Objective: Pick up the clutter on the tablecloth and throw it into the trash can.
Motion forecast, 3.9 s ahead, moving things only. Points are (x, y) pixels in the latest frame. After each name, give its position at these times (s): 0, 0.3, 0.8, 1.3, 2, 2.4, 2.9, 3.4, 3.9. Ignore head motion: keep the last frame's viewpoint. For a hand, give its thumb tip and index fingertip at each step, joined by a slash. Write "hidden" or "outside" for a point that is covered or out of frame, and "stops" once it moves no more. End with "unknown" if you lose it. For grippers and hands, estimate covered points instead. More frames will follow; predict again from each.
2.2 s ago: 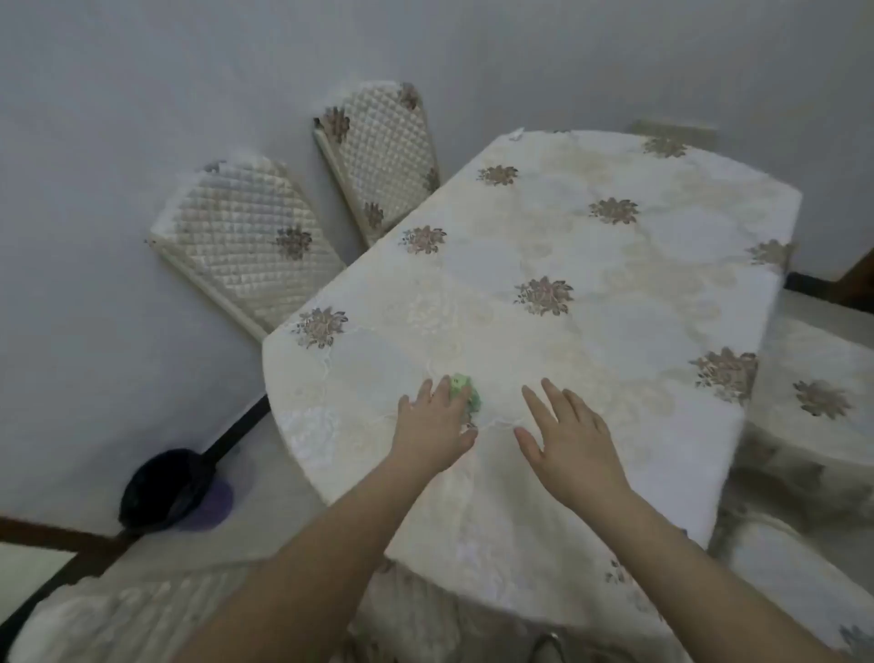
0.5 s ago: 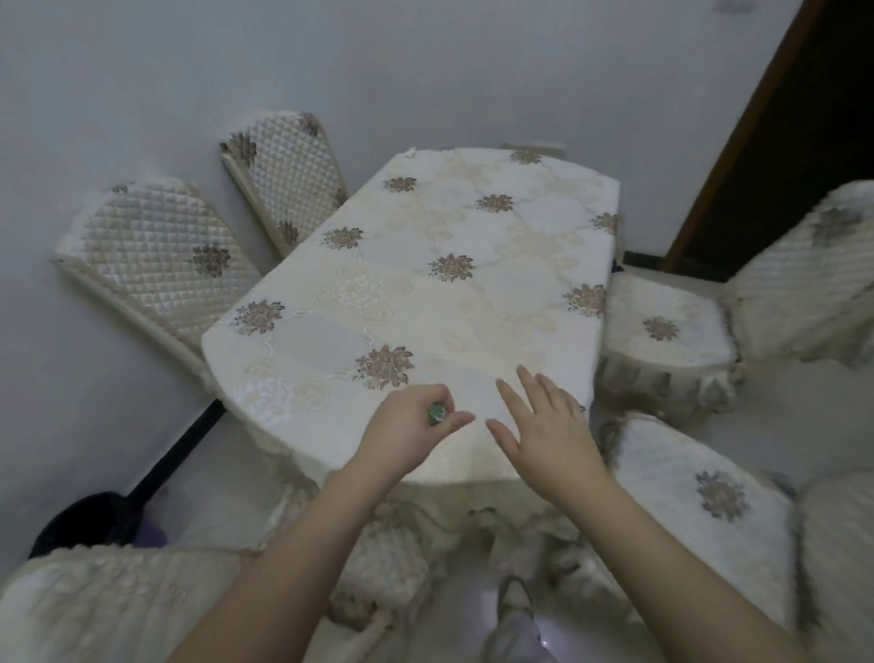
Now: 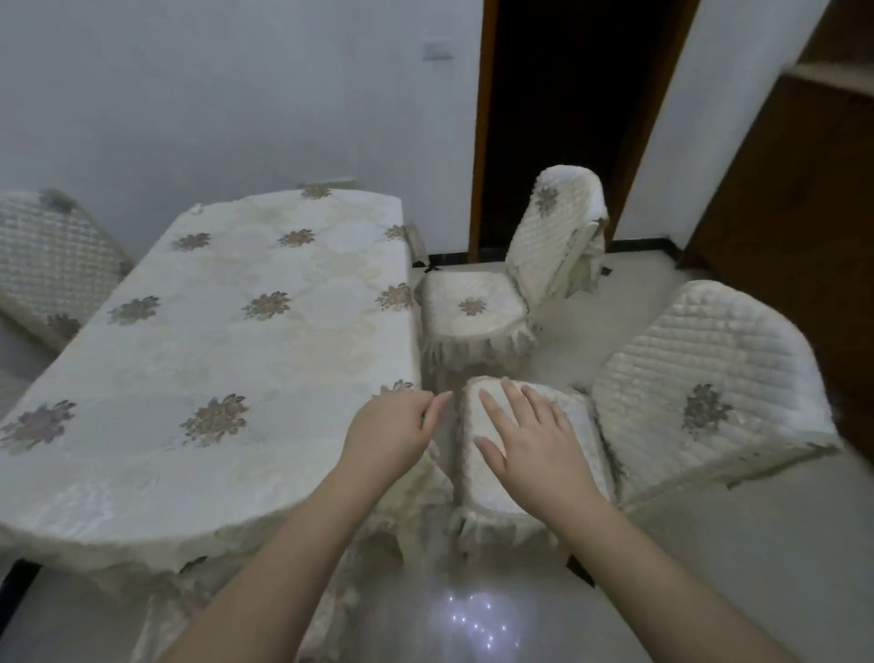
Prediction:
left hand: (444, 390)/(423, 424) (655, 431)/(660, 426) outside outside outside outside (823, 232)/(830, 224) (737, 206)/(732, 202) (710, 226)/(690, 229)
right hand: (481, 436)/(492, 403) (697, 491)/(695, 462) outside outside outside outside outside (782, 190)/(767, 178) (718, 207)/(691, 206)

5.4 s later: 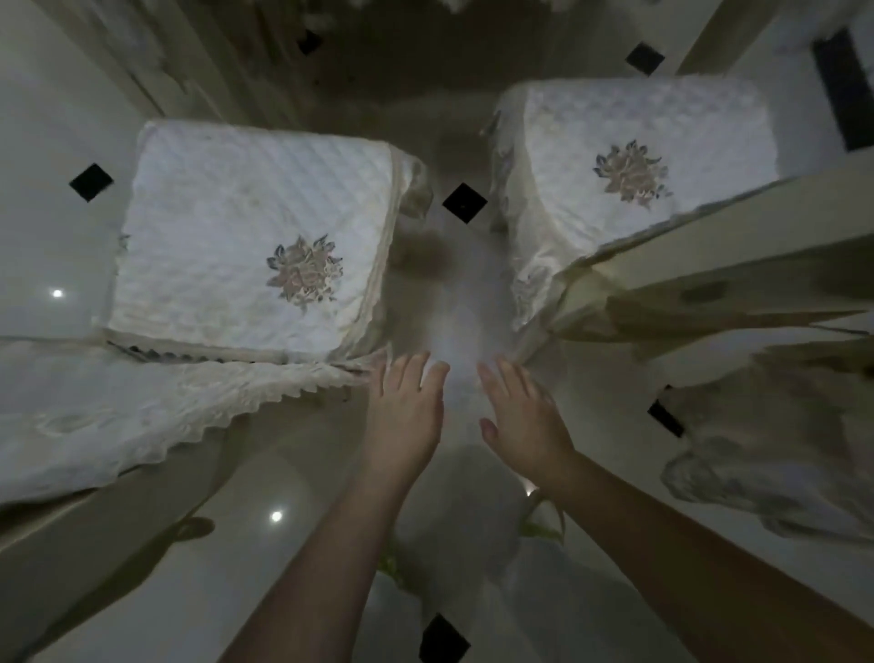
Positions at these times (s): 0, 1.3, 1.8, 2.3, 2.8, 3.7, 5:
crumpled white tissue: hidden (465, 394) (484, 385) (787, 445) hidden hidden hidden
left hand: (431, 395)/(440, 372) (428, 421)/(434, 410) (420, 444)/(435, 411) unknown
right hand: (482, 419)/(483, 361) (474, 412)/(476, 397) (504, 407)/(496, 399) (798, 593)/(837, 456) unknown

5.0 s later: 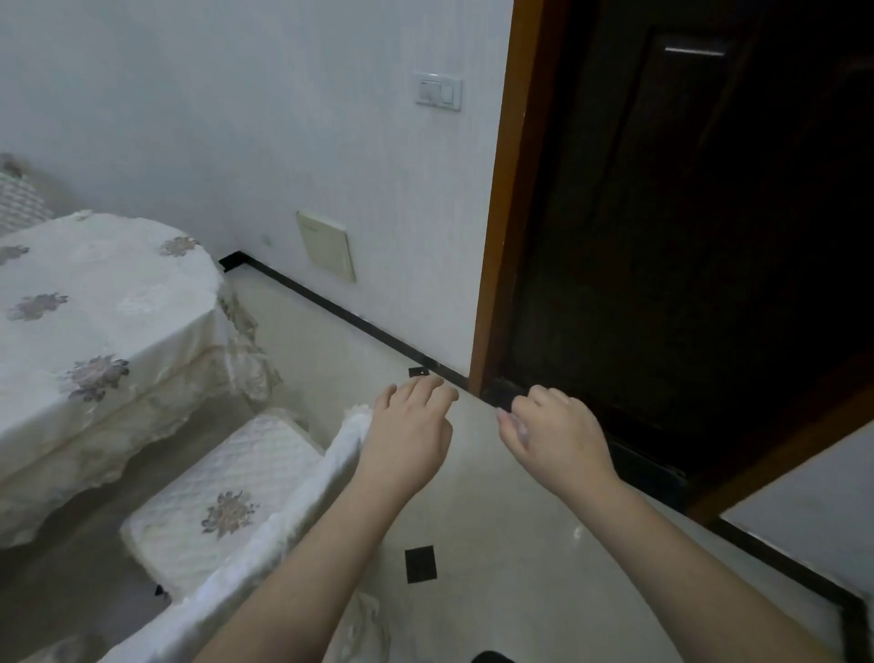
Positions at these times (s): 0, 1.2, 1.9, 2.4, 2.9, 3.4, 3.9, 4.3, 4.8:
crumpled white tissue: (518, 428) hidden hidden (337, 184) hidden hidden hidden hidden hidden
left hand: (432, 412)/(451, 390) (425, 274)/(429, 264) (348, 210)/(345, 198) (296, 190)/(291, 185) (235, 158)/(228, 163) (158, 167)/(150, 159) (134, 162)/(126, 159) (111, 173)/(98, 168) (87, 199)/(63, 190)
right hand: (497, 410)/(517, 427) (480, 258)/(477, 246) (395, 204)/(390, 202) (335, 177)/(331, 179) (264, 141)/(259, 144) (201, 141)/(200, 148) (168, 138)/(167, 146) (134, 145)/(132, 153) (89, 168)/(80, 171)

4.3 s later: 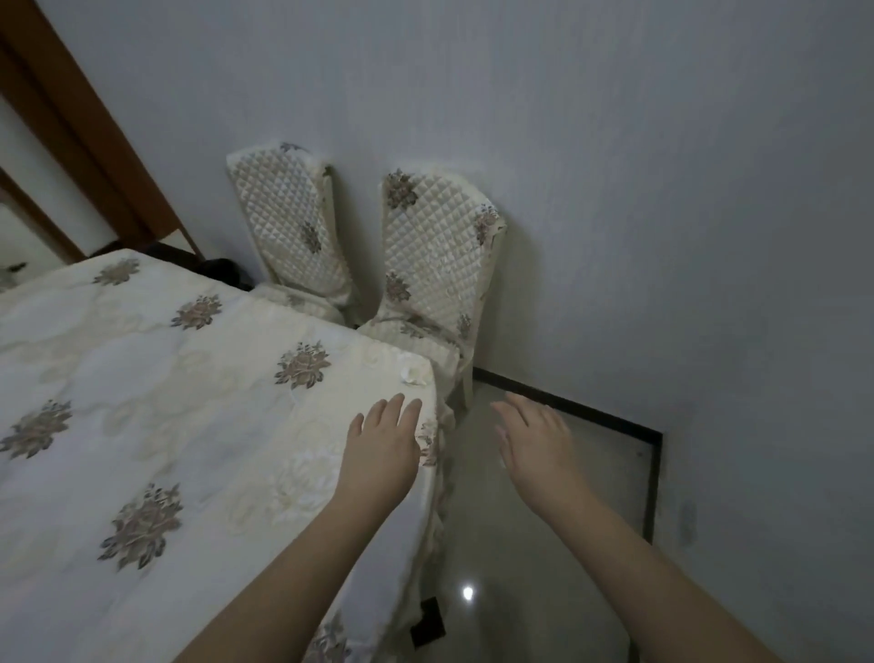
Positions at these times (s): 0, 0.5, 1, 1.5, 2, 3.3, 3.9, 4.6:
crumpled white tissue: hidden hidden hidden hidden hidden (342, 422) outside hidden
left hand: (404, 441)/(411, 407) (403, 392)/(401, 354) (416, 384)/(399, 363) (427, 389)/(407, 388) (423, 378)/(411, 388) (332, 494)/(340, 522) outside unknown
right hand: (502, 428)/(499, 418) (450, 358)/(444, 346) (434, 346)/(427, 343) (435, 342)/(427, 345) (431, 335)/(423, 343) (327, 435)/(365, 426) outside outside

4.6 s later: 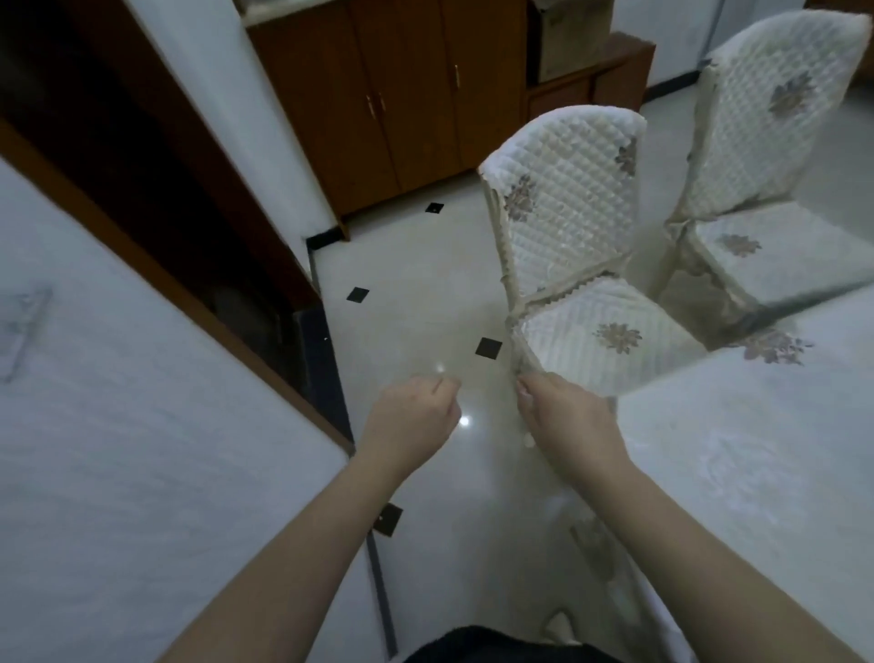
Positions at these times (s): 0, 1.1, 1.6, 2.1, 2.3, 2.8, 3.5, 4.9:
crumpled white tissue: hidden (396, 220) (394, 145) hidden hidden hidden hidden hidden
left hand: (445, 394)/(444, 399) (357, 222)/(353, 234) (367, 149)/(363, 161) (354, 102)/(353, 114) (382, 82)/(379, 93) (471, 34)/(465, 44) outside outside
right hand: (527, 389)/(533, 403) (386, 213)/(404, 224) (390, 138)/(402, 145) (374, 102)/(383, 108) (403, 86)/(410, 90) (489, 43)/(494, 51) (568, 1)/(567, 8) outside

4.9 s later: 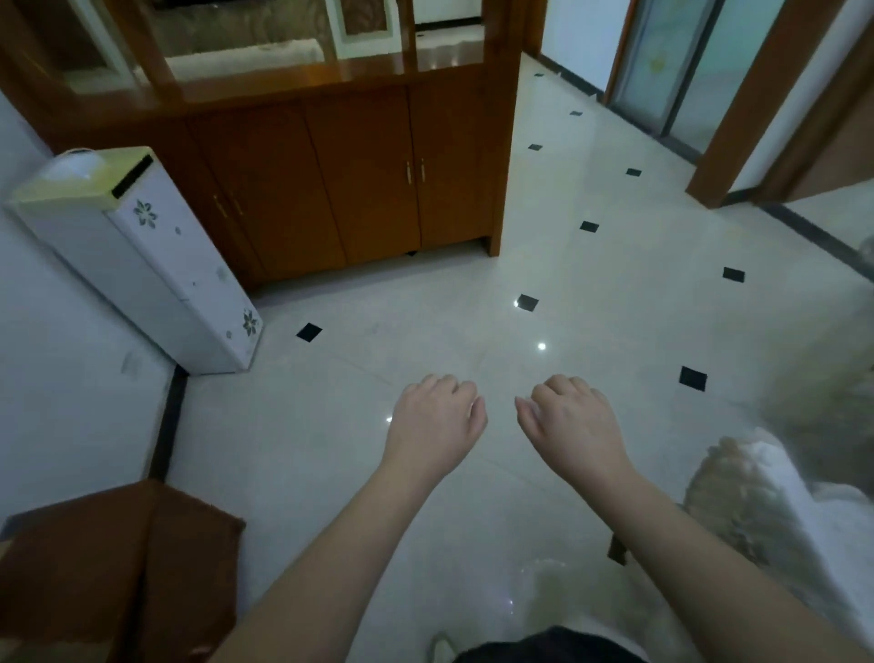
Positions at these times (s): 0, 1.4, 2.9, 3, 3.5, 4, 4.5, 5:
left hand: (473, 395)/(459, 408) (664, 124)/(649, 135) (858, 52)/(843, 57) (870, 51)/(856, 55) outside outside outside outside
right hand: (527, 398)/(547, 416) (694, 147)/(700, 164) (866, 73)/(866, 87) (873, 74)/(873, 88) outside outside outside outside

